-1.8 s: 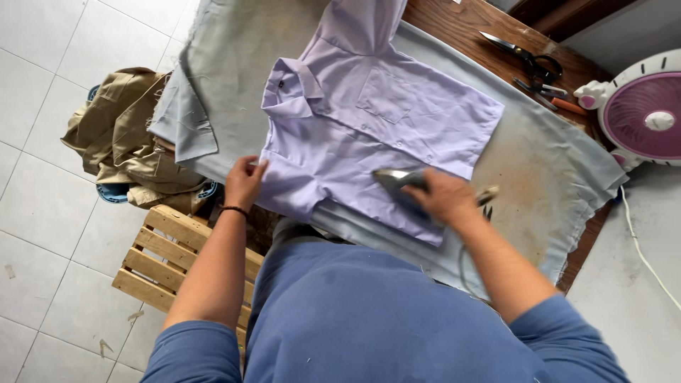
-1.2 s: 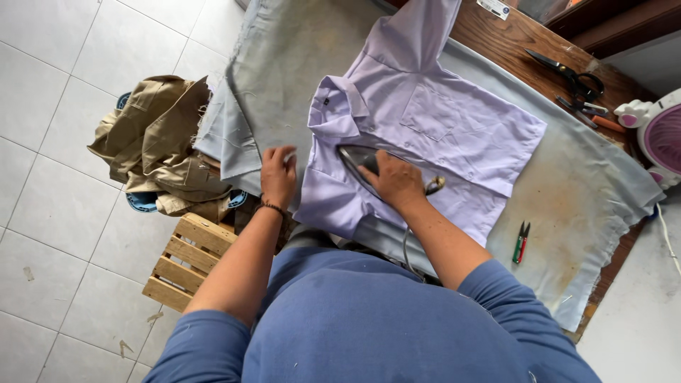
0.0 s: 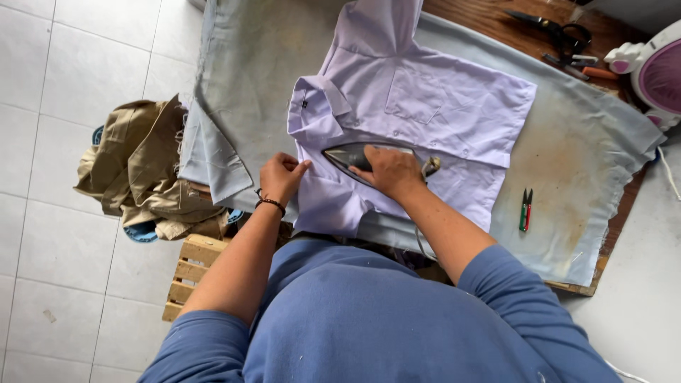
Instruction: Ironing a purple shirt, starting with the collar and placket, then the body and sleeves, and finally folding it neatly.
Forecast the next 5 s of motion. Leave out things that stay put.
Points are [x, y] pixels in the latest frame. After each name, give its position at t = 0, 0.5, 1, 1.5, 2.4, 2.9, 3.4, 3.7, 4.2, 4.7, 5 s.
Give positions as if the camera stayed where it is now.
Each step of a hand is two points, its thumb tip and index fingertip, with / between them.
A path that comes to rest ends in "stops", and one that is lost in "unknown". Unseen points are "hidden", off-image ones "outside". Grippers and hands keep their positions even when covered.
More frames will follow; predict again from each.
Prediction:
steel and dark grey clothes iron: [362, 164] [330, 156] [440, 202] [419, 171] [468, 215] [418, 181] [375, 174] [328, 158] [323, 158] [394, 191] [450, 206]
left hand: [309, 163]/[295, 164] [303, 187]/[295, 189] [301, 184]/[294, 187] [299, 182]/[293, 184] [296, 181]/[290, 184] [291, 192]/[287, 196] [296, 179]/[291, 182] [297, 183]/[294, 186] [298, 185]/[294, 190] [325, 187]/[317, 157] [333, 197]/[320, 157]
right hand: [351, 171]/[373, 160] [326, 170]/[338, 153] [432, 206]/[457, 201] [409, 170]/[432, 168] [461, 224]/[484, 217] [410, 186]/[432, 175] [369, 184]/[384, 170] [320, 167]/[336, 154] [322, 174]/[333, 158] [384, 202]/[408, 195] [442, 212]/[466, 210]

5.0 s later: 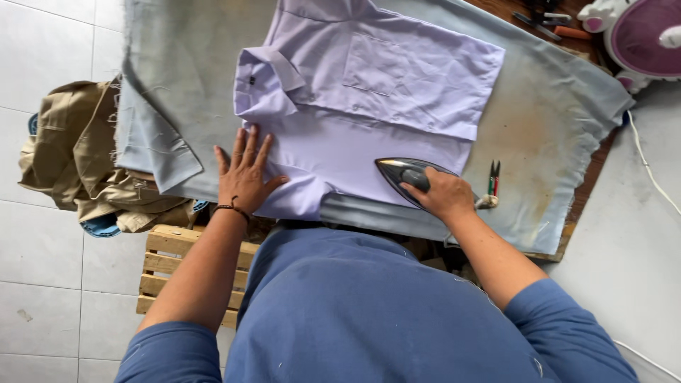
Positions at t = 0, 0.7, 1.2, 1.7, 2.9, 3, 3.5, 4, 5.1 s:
steel and dark grey clothes iron: [413, 181] [435, 189] [428, 98] [367, 66] [346, 43] [340, 37] [306, 34] [366, 69] [409, 43]
light purple collared shirt: [364, 109] [364, 109] [358, 106] [361, 108] [350, 97] [350, 97] [353, 100] [349, 104] [363, 107]
left hand: [288, 178]/[271, 135] [292, 178]/[273, 133] [242, 102]/[242, 93] [268, 58]/[254, 40] [230, 7]/[233, 20] [253, 44]/[248, 18] [239, 58]/[244, 50] [276, 70]/[261, 76] [343, 71]/[335, 25]
right hand: [404, 187]/[429, 183] [424, 203]/[446, 193] [419, 103]/[450, 96] [358, 78]/[379, 58] [336, 55]/[360, 41] [329, 45]/[355, 32] [298, 46]/[318, 31] [360, 86]/[380, 72] [400, 48]/[427, 43]

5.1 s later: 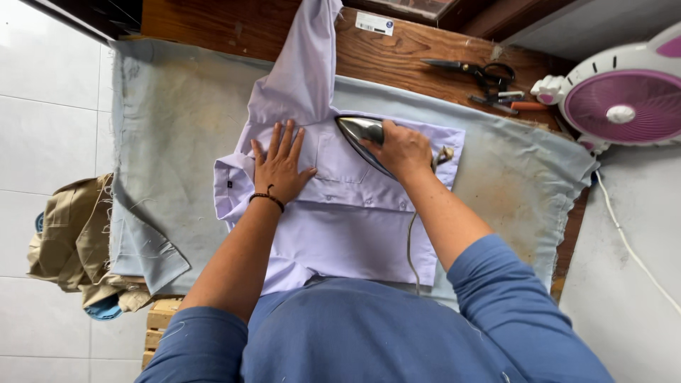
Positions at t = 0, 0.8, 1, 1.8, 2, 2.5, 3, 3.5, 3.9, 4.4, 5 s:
steel and dark grey clothes iron: [370, 139] [434, 176] [413, 177] [397, 150] [365, 150] [285, 136] [292, 145] [260, 160] [239, 164] [238, 157] [251, 184]
light purple collared shirt: [335, 189] [335, 189] [335, 189] [335, 189] [335, 189] [335, 189] [335, 194] [323, 194] [318, 195] [316, 198] [314, 199]
left hand: [312, 169]/[301, 130] [319, 183]/[302, 132] [320, 198]/[327, 180] [320, 224]/[332, 195] [316, 225]/[325, 199] [217, 183]/[207, 174] [223, 167]/[212, 157] [208, 177]/[200, 178] [232, 210]/[222, 213] [247, 211]/[238, 202] [231, 210]/[217, 213]
right hand: [363, 145]/[387, 138] [427, 191]/[450, 179] [404, 193]/[425, 181] [388, 157]/[414, 143] [357, 160]/[380, 147] [269, 143]/[287, 129] [276, 151]/[295, 140] [251, 175]/[268, 158] [241, 179]/[249, 158] [234, 165]/[254, 146] [245, 189]/[267, 174]

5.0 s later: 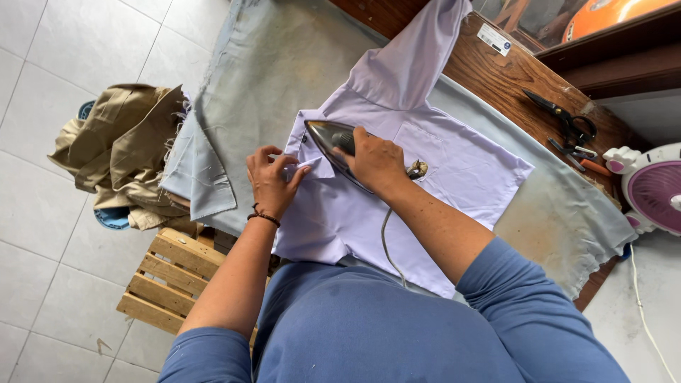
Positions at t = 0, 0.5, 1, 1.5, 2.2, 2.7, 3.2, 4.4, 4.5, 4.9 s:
steel and dark grey clothes iron: [343, 148] [335, 138] [346, 184] [322, 175] [331, 151] [332, 169] [356, 129] [365, 122] stops
left hand: [307, 166]/[293, 164] [298, 169]/[288, 169] [294, 166]/[283, 166] [291, 206]/[280, 203] [287, 156]/[278, 153] [292, 148]/[290, 147] [295, 130]/[290, 133] [296, 115]/[299, 112] [291, 123]/[289, 124] [283, 152]/[277, 148]
right hand: [336, 151]/[359, 144] [329, 139]/[359, 135] [344, 196]/[351, 191] [326, 185]/[332, 179] [328, 149]/[354, 149] [329, 169]/[354, 169] [349, 128]/[373, 125] [360, 123]/[386, 118] stops

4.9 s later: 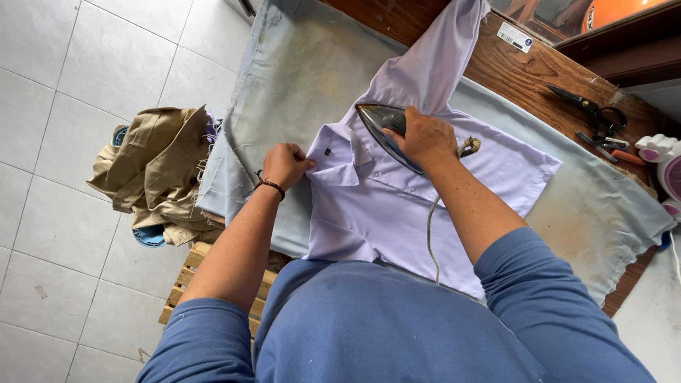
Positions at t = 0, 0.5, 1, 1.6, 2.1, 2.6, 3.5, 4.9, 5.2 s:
steel and dark grey clothes iron: [390, 130] [390, 131] [390, 132] [357, 142] [331, 126] [330, 190] [463, 250] [482, 152] [509, 173]
light purple collared shirt: [419, 183] [416, 182] [414, 182] [412, 178] [406, 171] [408, 175] [417, 188] stops
left hand: [310, 165]/[304, 161] [315, 175]/[308, 172] [317, 150]/[307, 148] [320, 174]/[307, 177] [319, 212]/[299, 195] [302, 229]/[300, 233] [308, 232]/[297, 235] [378, 228]/[387, 203] [330, 140]/[328, 118]
right hand: [388, 132]/[411, 125] [385, 132]/[411, 125] [387, 131]/[412, 125] [360, 151]/[376, 135] [340, 131]/[348, 119] [330, 209]/[334, 196] [461, 252]/[485, 258] [480, 150]/[501, 148] [510, 174]/[533, 175]

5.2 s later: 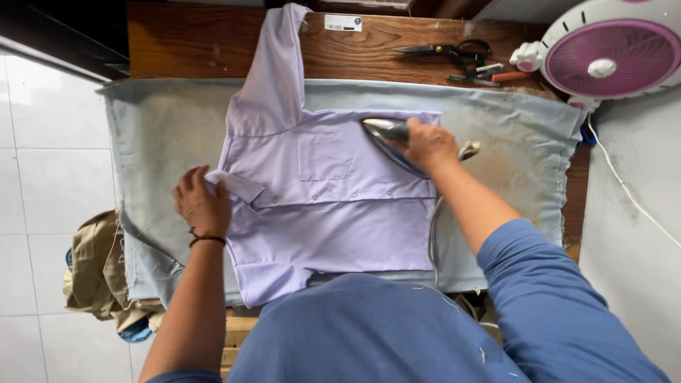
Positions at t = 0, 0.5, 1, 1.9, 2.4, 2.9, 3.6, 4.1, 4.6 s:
steel and dark grey clothes iron: [396, 143] [521, 161] stops
light purple collared shirt: [321, 189] [325, 188] [369, 207] [160, 294] [243, 237] [239, 245] [258, 249] [260, 248] [258, 239]
left hand: [222, 186]/[207, 169] [231, 169]/[222, 172] [340, 256]/[352, 242] unknown
right hand: [392, 144]/[414, 135] [488, 158]/[500, 142] [349, 210]/[337, 215] [423, 258]/[411, 254] [462, 243]/[475, 243] [451, 255]/[474, 212] [470, 238]/[464, 244] [393, 235]/[397, 230] [466, 282]/[472, 279]

